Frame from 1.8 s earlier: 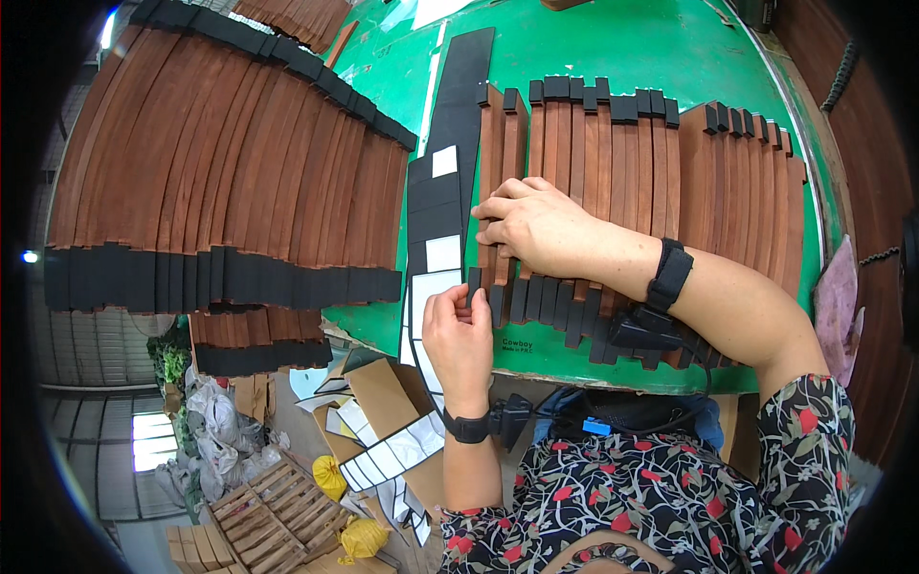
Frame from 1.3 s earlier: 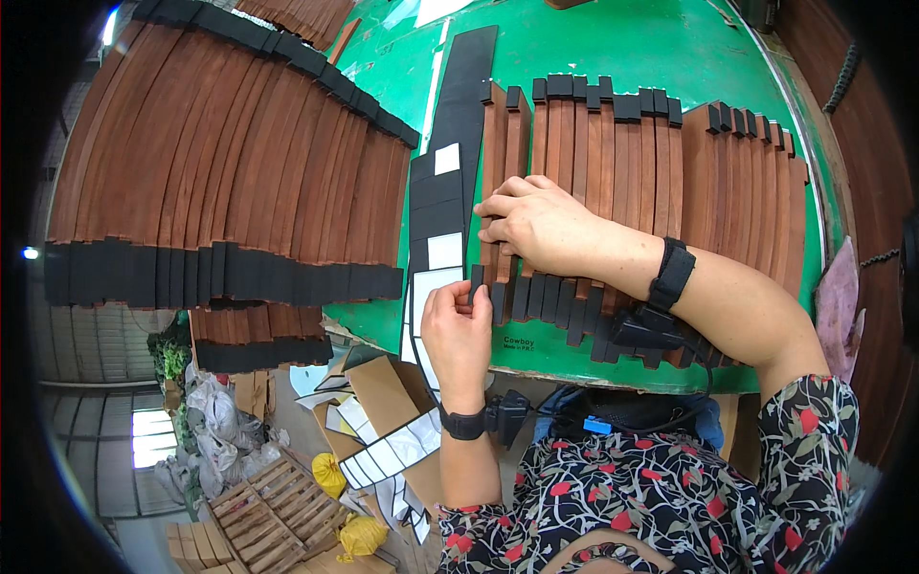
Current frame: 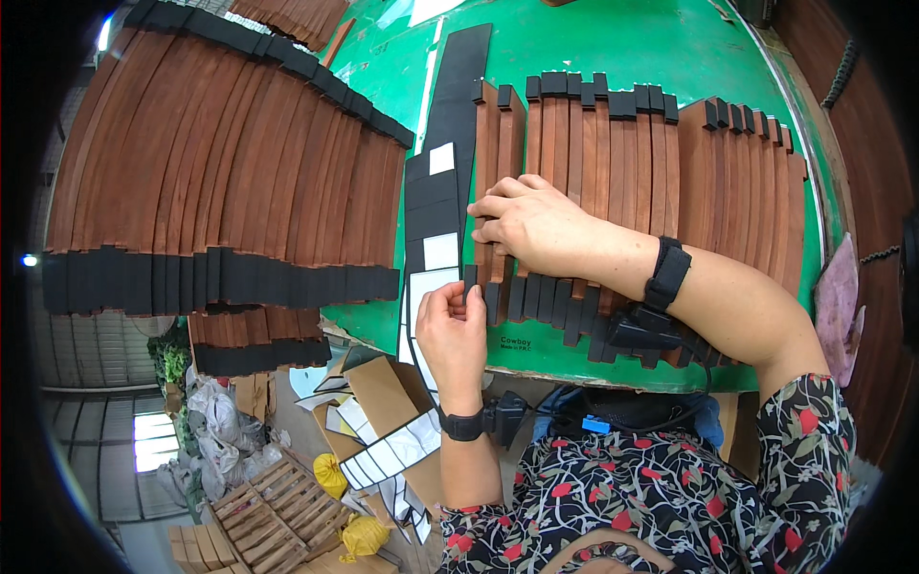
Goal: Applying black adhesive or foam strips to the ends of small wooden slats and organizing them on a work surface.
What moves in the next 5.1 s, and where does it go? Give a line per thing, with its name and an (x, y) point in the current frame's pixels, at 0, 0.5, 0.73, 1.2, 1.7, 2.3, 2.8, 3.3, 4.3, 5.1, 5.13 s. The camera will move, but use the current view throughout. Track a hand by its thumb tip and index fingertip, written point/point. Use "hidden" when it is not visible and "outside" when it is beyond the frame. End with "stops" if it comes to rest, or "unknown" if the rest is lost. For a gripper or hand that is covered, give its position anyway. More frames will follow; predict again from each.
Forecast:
black adhesive foam pad: (471, 277) (472, 278) (471, 280) (470, 289) (472, 288) (473, 286) (473, 287) (473, 286) (496, 285) stops
right hand: (497, 242)/(478, 235) (508, 245)/(468, 238) (496, 257)/(457, 263) (496, 264)/(462, 266) (494, 264)/(462, 264) (491, 265)/(460, 265) (492, 266)/(460, 265) (492, 268)/(462, 262) (523, 267)/(491, 271) (510, 276)/(492, 268) (511, 276)/(492, 268)

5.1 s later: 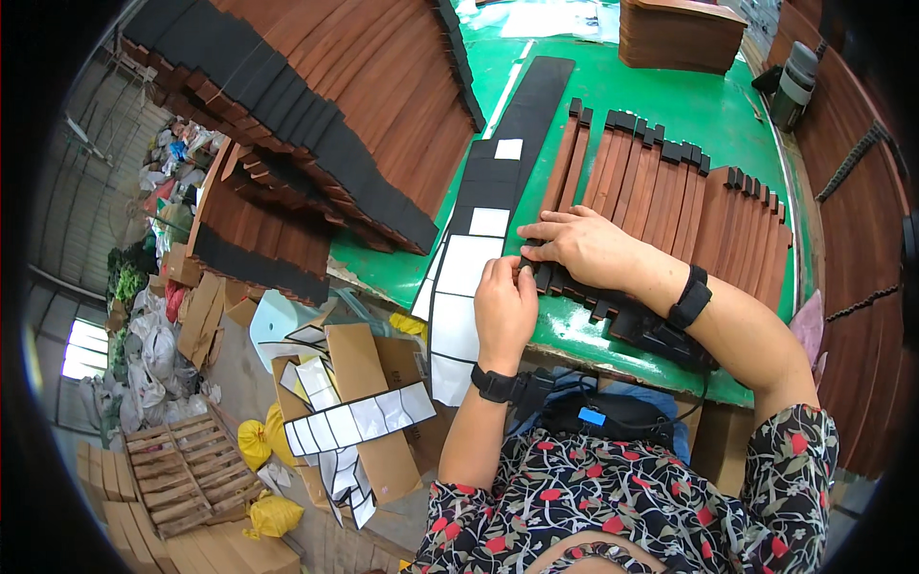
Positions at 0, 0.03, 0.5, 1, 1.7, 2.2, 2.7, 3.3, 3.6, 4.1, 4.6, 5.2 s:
row of black-tipped wooden slats: (653, 222) (653, 222) (653, 222) (653, 222) (671, 244) (669, 231) (660, 226) stops
left hand: (525, 268)/(518, 263) (525, 268)/(518, 263) (524, 281)/(517, 259) (513, 263)/(504, 231) (557, 268)/(536, 228) (656, 361)/(677, 297) (654, 347)/(667, 297) (607, 328)/(598, 244) (591, 300)/(564, 242) (584, 326)/(582, 238) (580, 318)/(584, 254) (563, 310)/(560, 230)
right hand: (544, 261)/(527, 253) (545, 262)/(527, 253) (544, 275)/(522, 259) (565, 307)/(546, 244) (719, 373)/(757, 336) (701, 360)/(733, 306) (679, 352)/(706, 302) (644, 353)/(674, 278) (625, 347)/(645, 283) (611, 334)/(620, 267) (599, 323)/(604, 250) (600, 316)/(589, 262)

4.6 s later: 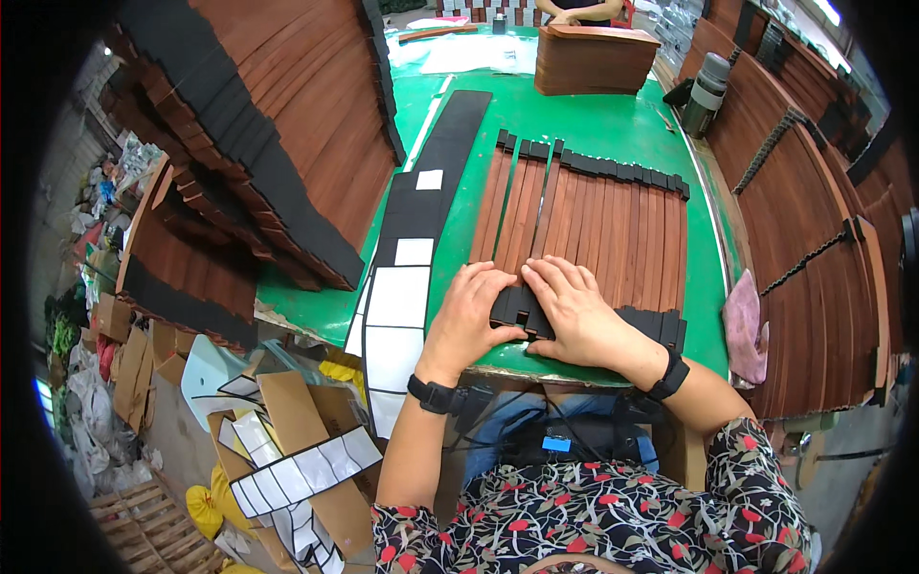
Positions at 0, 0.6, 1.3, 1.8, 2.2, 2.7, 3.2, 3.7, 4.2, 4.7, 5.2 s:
row of black-tipped wooden slats: (584, 238) (583, 238) (580, 239) (582, 246) (579, 250) (582, 251) (581, 250) (583, 248) (604, 230) (593, 221) (593, 219)
wooden board with white edge: (876, 273) (876, 273) (876, 273) (876, 273) (876, 273) (876, 273) (876, 273) (876, 273) (876, 273) (877, 264) (872, 177)
left hand: (517, 337)/(513, 271) (498, 331)/(487, 252) (488, 326)/(472, 272) (512, 334)/(482, 256) (516, 308)/(478, 250) (514, 317)/(484, 259) (504, 312)/(472, 268) (501, 309)/(476, 264) (497, 280)/(469, 239) (476, 247)/(469, 225) (482, 248)/(470, 225)
right hand: (537, 338)/(533, 265) (537, 331)/(519, 279) (504, 316)/(486, 272) (603, 236)/(611, 168) (655, 168)/(661, 160) (634, 194)/(649, 155) (602, 187)/(608, 150) (576, 177)/(583, 154) (677, 170)/(691, 130) (853, 260)/(871, 262) (843, 209)/(859, 189)

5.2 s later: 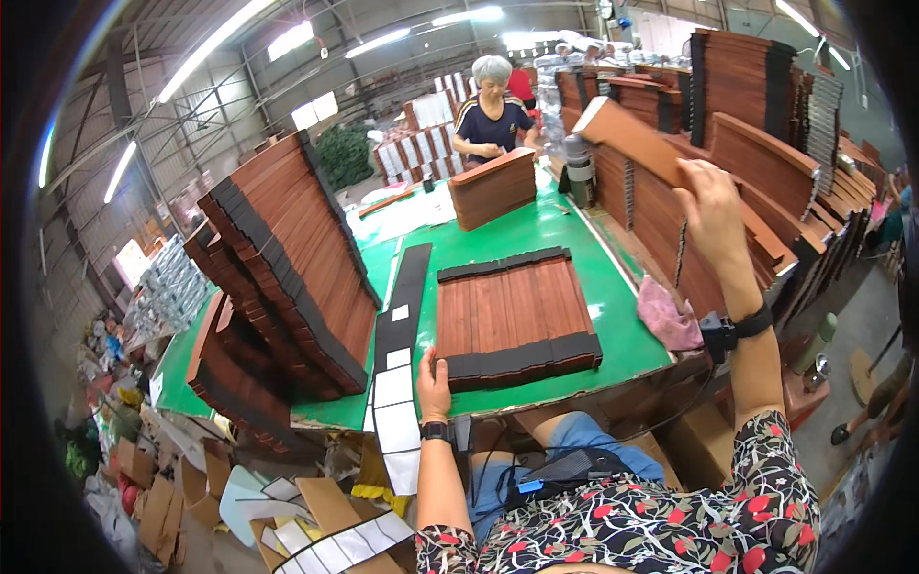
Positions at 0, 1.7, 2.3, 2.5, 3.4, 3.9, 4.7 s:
wooden board with white edge: (653, 151) (453, 245) (468, 257) (499, 218) (535, 359) (519, 345) (460, 359)
left hand: (440, 359)/(430, 346) (470, 388)/(441, 365) (458, 391)/(422, 365) (453, 392)/(421, 362) (444, 405)/(411, 391) (447, 405)/(416, 392) (438, 419)/(396, 406)
right hand: (680, 189)/(683, 161) (491, 256)/(476, 249) (496, 263)/(478, 258) (532, 244)/(517, 234) (581, 374)/(555, 363) (569, 360)/(551, 347) (512, 362)/(486, 354)

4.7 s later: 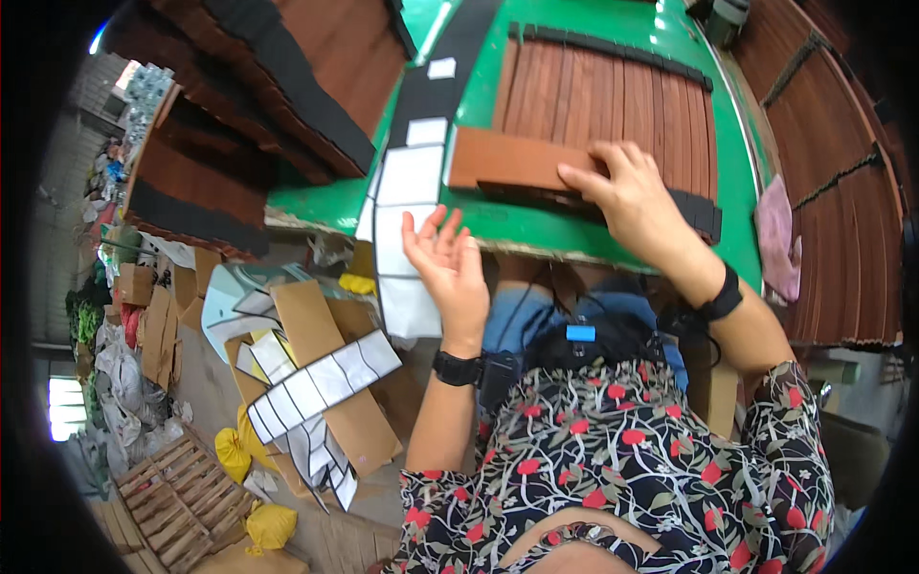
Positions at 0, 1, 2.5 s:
wooden board with white edge: (538, 165) (895, 189) hidden
left hand: (471, 238)/(413, 209) (551, 314)/(554, 300) (554, 386)/(560, 361)
right hand: (602, 191)/(570, 166) (896, 217)/(903, 219) (621, 400)/(610, 327)

